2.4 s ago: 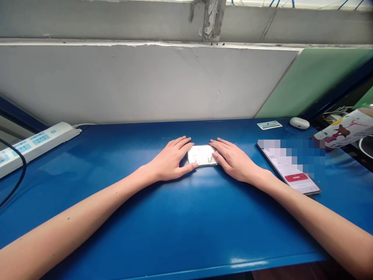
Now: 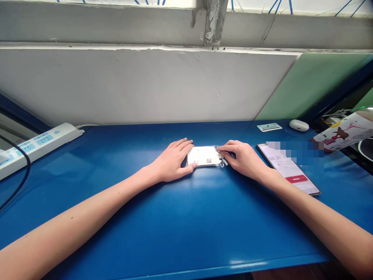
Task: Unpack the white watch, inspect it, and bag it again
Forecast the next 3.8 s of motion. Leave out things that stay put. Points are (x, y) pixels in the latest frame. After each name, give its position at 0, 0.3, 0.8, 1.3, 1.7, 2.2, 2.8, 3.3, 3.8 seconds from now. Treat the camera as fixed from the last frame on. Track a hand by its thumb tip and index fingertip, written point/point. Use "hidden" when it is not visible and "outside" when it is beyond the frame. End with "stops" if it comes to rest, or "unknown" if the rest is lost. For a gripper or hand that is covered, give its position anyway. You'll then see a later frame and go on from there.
right hand: (221, 152)/(216, 152) (219, 153)/(216, 152) (219, 157)/(214, 156) (218, 160)/(214, 160) (220, 157)/(215, 154) (223, 157)/(218, 154) (218, 161)/(214, 153) (222, 159)/(222, 150) (220, 161)/(218, 155)

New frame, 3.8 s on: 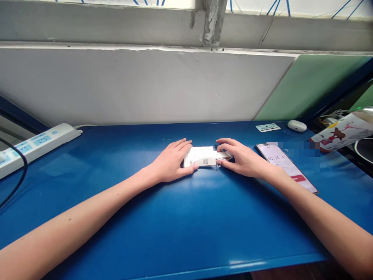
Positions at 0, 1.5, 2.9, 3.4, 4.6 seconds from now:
white wristwatch: (224, 155) (241, 127) (231, 120) (206, 128) (203, 128)
clear plastic bag with white insert: (202, 157) (202, 157) (209, 154) stops
left hand: (198, 168)/(194, 147) (197, 166)/(193, 144) (206, 155)/(214, 161) (214, 152)/(219, 159) (210, 153)/(218, 161)
right hand: (219, 162)/(217, 155) (243, 130)/(238, 127) (209, 127)/(217, 122) (214, 105)/(192, 124) (202, 117)/(185, 123)

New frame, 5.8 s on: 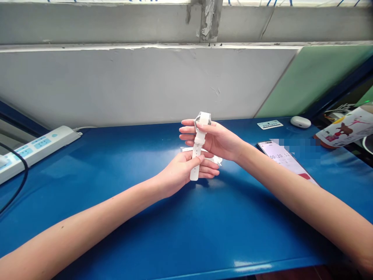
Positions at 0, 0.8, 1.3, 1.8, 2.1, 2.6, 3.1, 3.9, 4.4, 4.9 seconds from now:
white wristwatch: (203, 124) (203, 124) (212, 116) (203, 126) (200, 131) (200, 134) (202, 137) (202, 135) (203, 137) (208, 149)
left hand: (210, 155)/(214, 159) (215, 154)/(219, 160) (221, 165)/(223, 158) (206, 146)/(209, 143) (211, 150)/(212, 158) (215, 150)/(217, 158) (215, 153)/(217, 165) (211, 149)/(216, 158) (205, 151)/(207, 155) (196, 159)/(202, 148)
right hand: (195, 124)/(185, 124) (198, 124)/(189, 124) (214, 103)/(205, 109) (202, 113)/(194, 123) (196, 119)/(187, 129) (195, 119)/(188, 130) (209, 102)/(186, 120) (199, 113)/(187, 124) (197, 125)/(190, 127) (209, 151)/(207, 145)

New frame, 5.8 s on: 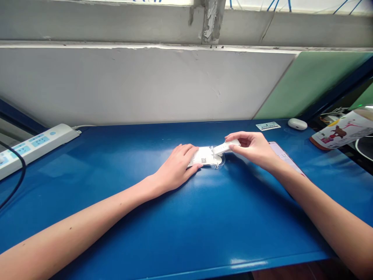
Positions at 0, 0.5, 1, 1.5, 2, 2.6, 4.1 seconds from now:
white wristwatch: (226, 146) (221, 151) (215, 154) hidden hidden hidden hidden
right hand: (228, 148)/(226, 143) (220, 153)/(218, 149) (221, 157)/(216, 158) (222, 152)/(218, 155) (217, 163)/(208, 161) (224, 148)/(221, 155) (215, 163)/(209, 158)

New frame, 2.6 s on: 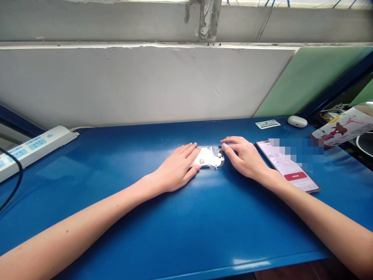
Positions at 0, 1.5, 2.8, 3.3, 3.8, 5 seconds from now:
clear plastic bag with white insert: (206, 157) (202, 158) (203, 159) (205, 157) (205, 158) (210, 166)
left hand: (200, 166)/(201, 150) (200, 168)/(201, 151) (200, 166)/(201, 151) (201, 166)/(203, 151) (201, 167)/(207, 152) (205, 186)/(201, 150)
right hand: (223, 147)/(220, 154) (214, 162)/(208, 158) (209, 175)/(204, 160) (220, 154)/(210, 148) (220, 153)/(215, 149) (216, 157)/(208, 148)

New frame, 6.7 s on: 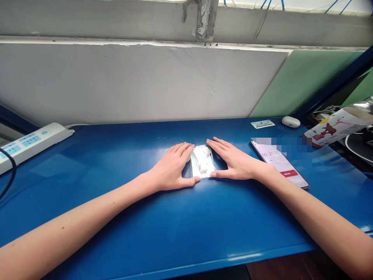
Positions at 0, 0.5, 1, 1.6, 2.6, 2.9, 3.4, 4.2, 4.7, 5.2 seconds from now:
left hand: (199, 180)/(197, 148) (200, 179)/(198, 148) (200, 179)/(195, 147) (194, 168)/(194, 147) (198, 173)/(195, 149) (197, 173)/(193, 151) (197, 172)/(194, 151) (199, 174)/(193, 152) (199, 176)/(193, 151) (198, 169)/(193, 152)
right hand: (212, 178)/(206, 143) (212, 179)/(207, 142) (211, 179)/(206, 142) (211, 163)/(211, 144) (213, 170)/(207, 148) (215, 170)/(209, 149) (216, 171)/(211, 149) (216, 169)/(210, 144) (216, 171)/(210, 145) (220, 160)/(209, 152)

